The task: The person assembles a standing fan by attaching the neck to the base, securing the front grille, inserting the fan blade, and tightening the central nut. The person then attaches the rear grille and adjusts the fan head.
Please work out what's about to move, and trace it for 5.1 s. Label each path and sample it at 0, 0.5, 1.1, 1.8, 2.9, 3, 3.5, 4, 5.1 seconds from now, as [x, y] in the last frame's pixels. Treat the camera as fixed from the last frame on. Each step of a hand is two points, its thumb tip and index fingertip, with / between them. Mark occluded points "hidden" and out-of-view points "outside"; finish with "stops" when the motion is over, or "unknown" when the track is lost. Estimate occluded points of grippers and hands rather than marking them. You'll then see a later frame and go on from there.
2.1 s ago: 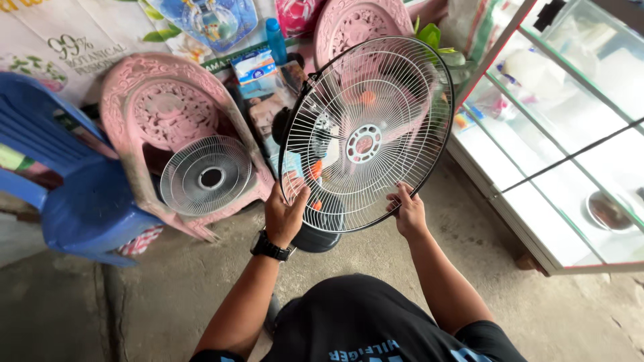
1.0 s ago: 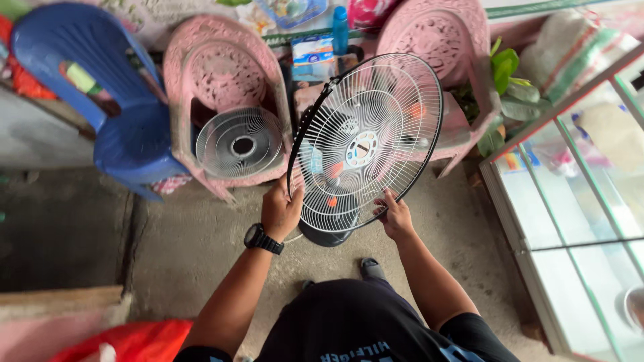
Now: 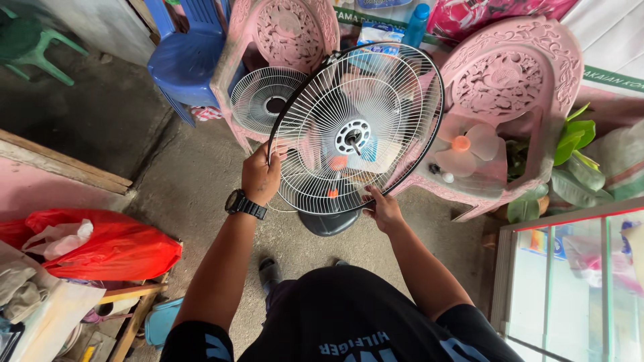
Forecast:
left hand: [276, 151]/[282, 139] [275, 148]/[280, 134] [282, 153]/[282, 137] [291, 155]/[282, 135] [358, 170]/[361, 142] [358, 170]/[361, 144] [356, 164]/[357, 150] [361, 165]/[356, 158] [352, 156]/[351, 148]
right hand: [374, 187]/[366, 190] [365, 188]/[357, 194] [360, 180]/[355, 190] [355, 182]/[351, 193] [380, 144]/[391, 129] [370, 145]/[379, 121] [357, 145]/[355, 118] [358, 153]/[354, 138] [348, 148]/[350, 130]

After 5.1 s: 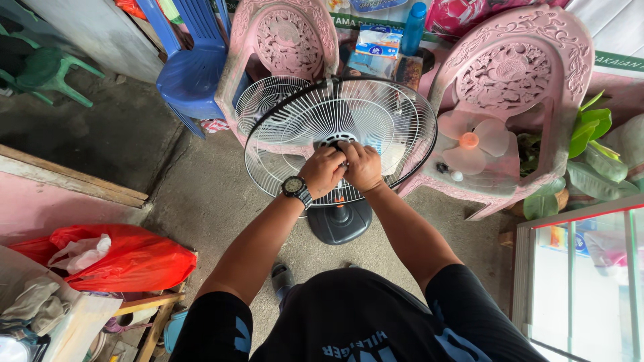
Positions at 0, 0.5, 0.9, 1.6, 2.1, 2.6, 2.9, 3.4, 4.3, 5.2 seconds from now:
white wire fan grille with black rim: [340, 142] [325, 134] [316, 128] [316, 147] [320, 173] [327, 172] [325, 161] [320, 144] stops
black fan stand with motor: [339, 181] [330, 176] [324, 172] [321, 188] [321, 208] [324, 211] [324, 201] [323, 182] stops
left hand: [343, 167]/[343, 159] [330, 159]/[328, 156] [321, 153]/[318, 152] [325, 175]/[322, 172] [332, 201]/[329, 189] [331, 193]/[334, 184] [327, 183]/[333, 175] [323, 166]/[327, 156] [321, 172]/[320, 163] [320, 153]/[328, 160]
right hand: [340, 159]/[340, 142] [326, 151]/[325, 136] [316, 145]/[316, 132] [320, 165]/[319, 151] [332, 189]/[331, 174] [339, 191]/[339, 174] [337, 179]/[335, 163] [326, 160]/[329, 146] [330, 194]/[340, 181] [321, 163]/[316, 177]

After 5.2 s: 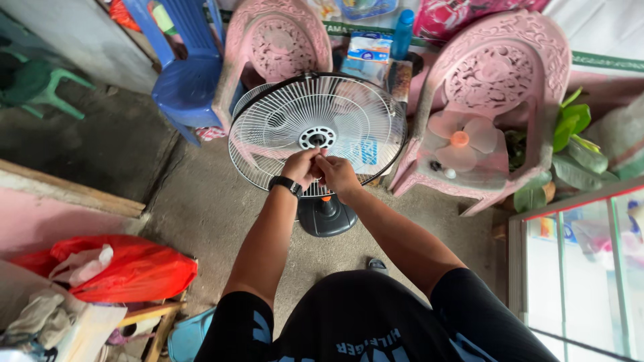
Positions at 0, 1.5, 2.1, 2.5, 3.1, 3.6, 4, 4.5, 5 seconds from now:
translucent fan blade with orange hub: [460, 140] [460, 140] [460, 140] [460, 140] [460, 140] [460, 140] [459, 141] [474, 121] [505, 116]
left hand: [316, 146]/[324, 152] [341, 206]/[344, 219] [379, 218]/[375, 223] [416, 192]/[412, 197] [444, 158]/[442, 164] [426, 166]/[424, 171] [423, 172]/[420, 177] [429, 173]/[427, 178] [452, 149]/[442, 145]
right hand: [318, 155]/[313, 169] [345, 203]/[340, 214] [400, 196]/[394, 203] [434, 174]/[431, 180] [468, 161]/[476, 163] [457, 170]/[461, 171] [463, 170]/[464, 169] [483, 154]/[482, 150] [498, 161]/[482, 155]

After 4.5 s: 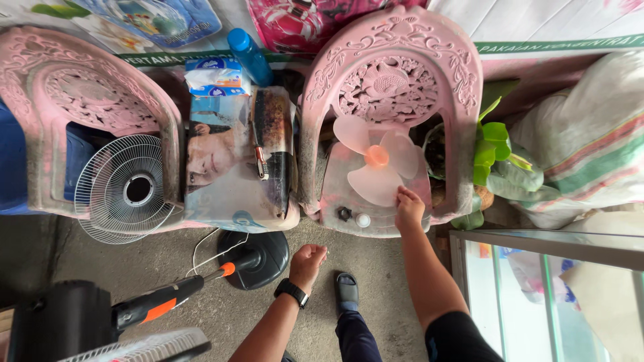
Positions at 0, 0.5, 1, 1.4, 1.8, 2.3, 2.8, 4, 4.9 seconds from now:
translucent fan blade with orange hub: [377, 157] [374, 231] outside outside outside outside outside outside outside
left hand: [325, 248]/[325, 252] [318, 268]/[312, 250] outside outside outside outside outside outside outside
right hand: [398, 189]/[398, 183] [386, 265]/[366, 258] outside outside outside outside outside outside outside

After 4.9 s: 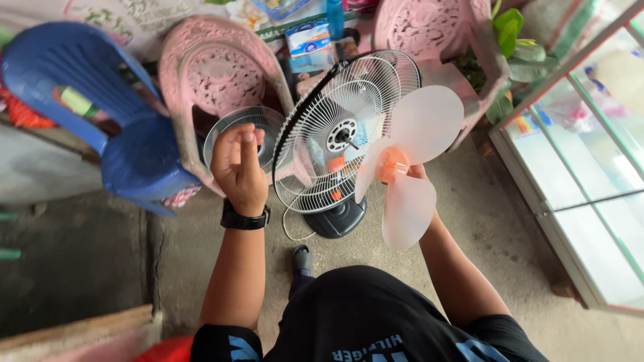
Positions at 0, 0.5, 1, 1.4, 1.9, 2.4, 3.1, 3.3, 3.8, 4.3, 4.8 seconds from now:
translucent fan blade with orange hub: [392, 165] [376, 156] [368, 157] [370, 158] [366, 155] [362, 149] [379, 149] [380, 146] [385, 149] [374, 152] [370, 150]
black fan stand with motor: [335, 166] [335, 166] [326, 155] [325, 156] [323, 157] [323, 155] [322, 154] [320, 152] [317, 152] [308, 145] [303, 139]
left hand: [249, 135]/[250, 129] [298, 106]/[300, 100] [323, 117]/[326, 100] [329, 120]/[336, 107] [331, 120]/[339, 115] [333, 121]/[341, 117] [332, 136]/[344, 117] [332, 141]/[343, 114] [335, 141]/[349, 117] [324, 121]/[348, 118] [320, 121]/[347, 123]
right hand: [395, 176]/[398, 146] [372, 169]/[389, 141] [362, 169]/[380, 149] [363, 173]/[380, 153] [358, 167]/[377, 149] [348, 159]/[373, 142] [366, 157]/[385, 140] [367, 154]/[384, 140] [375, 157]/[388, 144] [363, 161]/[382, 145] [358, 160]/[377, 140]

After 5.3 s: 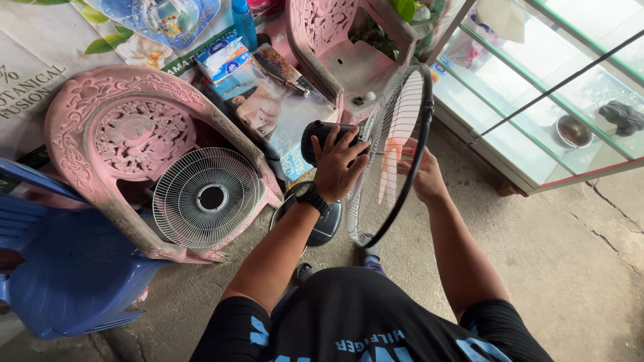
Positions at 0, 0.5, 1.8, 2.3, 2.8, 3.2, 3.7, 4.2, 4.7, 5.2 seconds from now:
white wire fan grille with black rim: [387, 155] [387, 155] [375, 150] [360, 155] [360, 159] [360, 157] [393, 163] [422, 162] [416, 161] [416, 157]
translucent fan blade with orange hub: [393, 152] [392, 147] [412, 149] [426, 157] [388, 135] [430, 130] [492, 105] [475, 95] [433, 95] [440, 78]
left hand: [367, 158]/[367, 143] [402, 222]/[368, 164] [318, 170]/[321, 136] [317, 171]/[323, 141] [335, 174]/[341, 140] [303, 150]/[301, 125] [309, 152]/[309, 137] [327, 162]/[329, 153] [317, 187]/[310, 198] [320, 203]/[312, 217]
right hand: [396, 159]/[398, 139] [391, 159]/[398, 137] [409, 159]/[415, 135] [423, 158]/[417, 130] [397, 129]/[382, 112] [443, 116]/[429, 103] [492, 110]/[492, 93] [503, 88]/[469, 86] [446, 81]/[423, 90] [451, 64]/[425, 75]

